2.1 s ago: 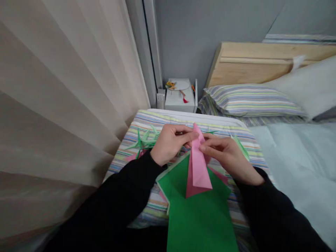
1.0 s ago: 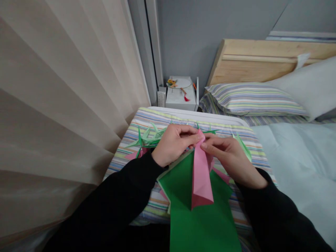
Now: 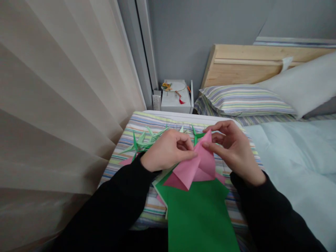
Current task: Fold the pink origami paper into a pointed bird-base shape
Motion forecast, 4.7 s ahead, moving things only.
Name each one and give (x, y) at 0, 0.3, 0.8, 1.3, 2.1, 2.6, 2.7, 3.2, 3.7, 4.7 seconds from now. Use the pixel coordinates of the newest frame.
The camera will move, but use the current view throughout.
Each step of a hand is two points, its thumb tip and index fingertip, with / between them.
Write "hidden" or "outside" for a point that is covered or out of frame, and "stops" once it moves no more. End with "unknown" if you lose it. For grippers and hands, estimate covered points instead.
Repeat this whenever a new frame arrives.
pink origami paper: (195, 163) (191, 169) (192, 166) (192, 166) (192, 168) (193, 167) (193, 167) (192, 169) (193, 165) (193, 166)
left hand: (200, 157)/(193, 157) (198, 161)/(192, 161) (196, 159)/(192, 161) (196, 158)/(192, 161) (197, 159)/(194, 153) (198, 153)/(198, 148) (197, 154)/(197, 147) (198, 154)/(198, 150) (203, 149)/(203, 143) (204, 151)/(204, 146)
right hand: (204, 143)/(211, 132) (199, 155)/(205, 157) (199, 153)/(209, 158) (200, 153)/(212, 157) (200, 151)/(211, 142) (205, 145)/(206, 146) (204, 146)/(205, 148) (201, 145)/(206, 151) (201, 145)/(202, 150) (201, 143)/(205, 150)

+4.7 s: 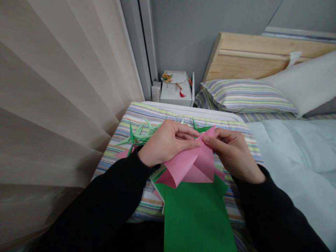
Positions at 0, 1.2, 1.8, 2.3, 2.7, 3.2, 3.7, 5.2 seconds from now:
pink origami paper: (192, 162) (187, 171) (191, 156) (197, 150) (195, 150) (194, 152) (193, 152) (194, 165)
left hand: (205, 146)/(205, 141) (206, 138)/(204, 144) (197, 130)/(192, 130) (201, 135)/(195, 136) (201, 135)/(198, 138) (201, 138)/(194, 141) (202, 138)/(193, 142) (207, 141)/(201, 140)
right hand: (202, 138)/(206, 146) (193, 146)/(201, 152) (199, 135)/(208, 135) (201, 135)/(201, 139) (201, 135)/(201, 137) (198, 136)/(200, 138) (199, 136)/(201, 138) (198, 142)/(212, 136)

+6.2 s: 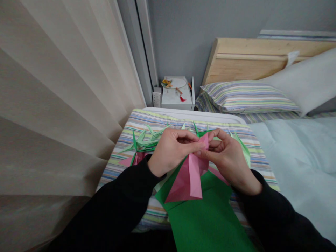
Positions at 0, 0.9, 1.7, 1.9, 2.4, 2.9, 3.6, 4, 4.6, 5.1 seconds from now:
pink origami paper: (192, 173) (191, 174) (192, 175) (192, 175) (193, 175) (192, 177) (193, 165) (211, 146) (196, 131) (182, 135)
left hand: (209, 147)/(203, 146) (208, 143)/(204, 147) (207, 139)/(203, 146) (207, 138)/(203, 147) (199, 134)/(197, 148) (202, 140)/(198, 143) (204, 142)/(198, 139) (209, 154)/(201, 145) (187, 147)/(171, 131) (191, 145)/(184, 144)
right hand: (193, 154)/(207, 143) (190, 156)/(208, 145) (189, 154)/(208, 147) (189, 156)/(208, 147) (188, 157)/(208, 149) (188, 156)/(207, 150) (198, 144)/(215, 142) (218, 131)/(240, 124) (219, 132)/(226, 135) (203, 141)/(204, 141)

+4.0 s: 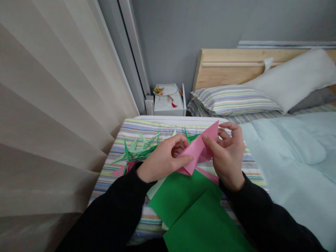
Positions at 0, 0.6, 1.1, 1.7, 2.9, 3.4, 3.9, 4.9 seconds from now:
pink origami paper: (197, 150) (182, 137) (170, 141) (159, 142) (159, 147) (156, 140) (158, 137) (145, 147)
left hand: (196, 158)/(189, 150) (173, 153)/(159, 139) (179, 151)/(173, 150) (170, 148)/(166, 150) (169, 149)/(167, 150) (165, 143)/(134, 130) (177, 153)/(174, 152) (179, 152)/(177, 159)
right hand: (202, 136)/(222, 127) (203, 137)/(209, 139) (190, 145)/(191, 145) (183, 151)/(185, 153) (182, 149)/(189, 155) (174, 157)/(182, 150) (177, 156)/(181, 154) (178, 153)/(182, 160)

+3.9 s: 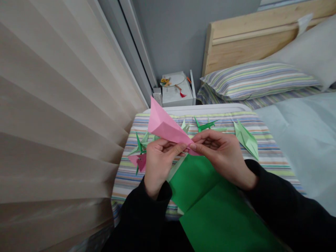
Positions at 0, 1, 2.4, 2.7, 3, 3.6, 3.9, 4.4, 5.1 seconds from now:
pink origami paper: (167, 128) (155, 139) (149, 137) (149, 136) (143, 142) (146, 138) (143, 138) (144, 140) (140, 146)
left hand: (187, 143)/(185, 143) (190, 142)/(188, 149) (188, 142)/(186, 146) (184, 140)/(184, 146) (185, 140)/(186, 147) (187, 142)/(188, 146) (184, 141)/(185, 145) stops

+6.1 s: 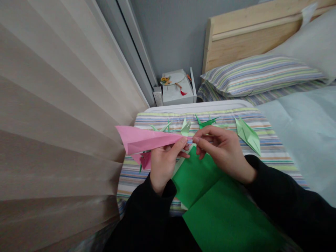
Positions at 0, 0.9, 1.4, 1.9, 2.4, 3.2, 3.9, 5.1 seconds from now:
pink origami paper: (147, 139) (148, 134) (179, 139) (149, 137) (148, 143) (152, 147) (169, 132) (171, 129)
green paper sheet: (229, 222) (236, 222) (235, 231) (215, 190) (213, 197) stops
left hand: (187, 138)/(186, 142) (188, 138)/(187, 143) (211, 171)/(207, 173) (191, 146)/(190, 151) (186, 143)/(186, 149) (192, 144)/(191, 151) (181, 137)/(178, 144) (180, 138)/(180, 147)
right hand: (191, 141)/(195, 144) (220, 184)/(220, 182) (220, 174)/(219, 173) (222, 147)/(219, 152) (192, 147)/(193, 151) (189, 149)/(195, 147) (195, 142)/(200, 148) (186, 152)/(190, 146)

